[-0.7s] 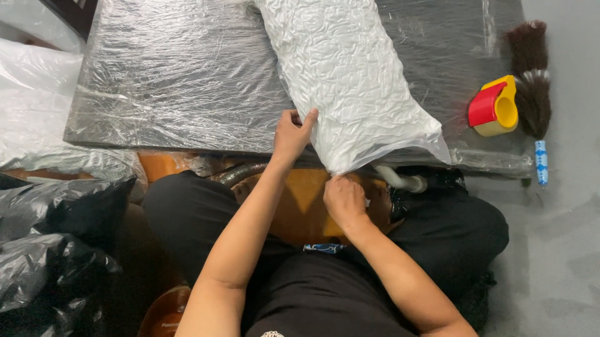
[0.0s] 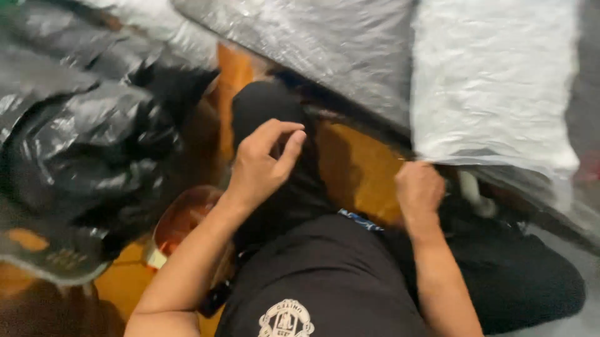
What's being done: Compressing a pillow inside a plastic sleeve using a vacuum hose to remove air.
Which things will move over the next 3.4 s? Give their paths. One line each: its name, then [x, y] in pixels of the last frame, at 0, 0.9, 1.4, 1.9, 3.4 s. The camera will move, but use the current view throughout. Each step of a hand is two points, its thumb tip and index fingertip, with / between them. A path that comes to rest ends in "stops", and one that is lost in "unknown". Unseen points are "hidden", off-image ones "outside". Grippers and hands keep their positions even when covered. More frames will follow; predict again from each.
white pillow in clear plastic sleeve: [494, 75] [486, 86] [495, 86] [493, 84] [499, 85]
left hand: [305, 136]/[304, 126] [184, 237]/[180, 239] unknown
right hand: [410, 168]/[412, 179] [433, 161]/[436, 174] [412, 180]/[412, 189] [408, 182]/[408, 195] [409, 186]/[410, 194]

